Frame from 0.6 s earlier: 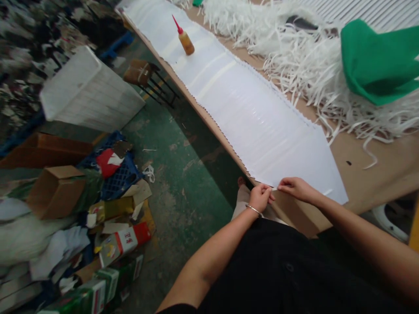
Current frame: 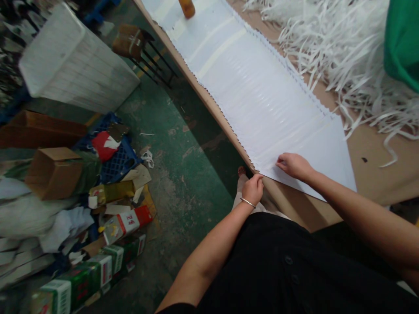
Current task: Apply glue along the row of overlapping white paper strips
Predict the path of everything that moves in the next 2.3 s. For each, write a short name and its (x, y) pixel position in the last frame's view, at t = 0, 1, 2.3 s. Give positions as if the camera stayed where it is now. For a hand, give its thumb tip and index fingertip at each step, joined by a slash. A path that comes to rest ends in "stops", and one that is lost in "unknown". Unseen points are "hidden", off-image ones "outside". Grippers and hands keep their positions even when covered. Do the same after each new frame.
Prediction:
narrow white strip: (282, 163) (292, 151) (298, 144)
left hand: (261, 182)/(265, 177) (264, 180)/(268, 168) (264, 177)/(268, 166)
right hand: (277, 164)/(279, 165) (317, 139)/(319, 139) (330, 123)/(332, 124)

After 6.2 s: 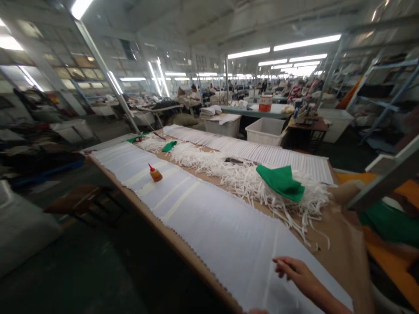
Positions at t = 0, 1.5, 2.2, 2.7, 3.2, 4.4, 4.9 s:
narrow white strip: hidden (265, 292) (266, 285) (268, 264) (267, 262) (269, 252) (269, 252)
narrow white strip: hidden hidden hidden hidden hidden (286, 215) (297, 220)
left hand: (278, 306)/(275, 304) outside outside/(263, 304) outside/(262, 304) outside/(262, 303) (260, 309)/(261, 300) (257, 310)/(259, 308)
right hand: (283, 262)/(276, 261) (266, 285)/(268, 285) (267, 280)/(269, 280) (276, 236)/(278, 236) (274, 236)/(275, 235) (288, 216)/(289, 215) (303, 227)/(306, 229)

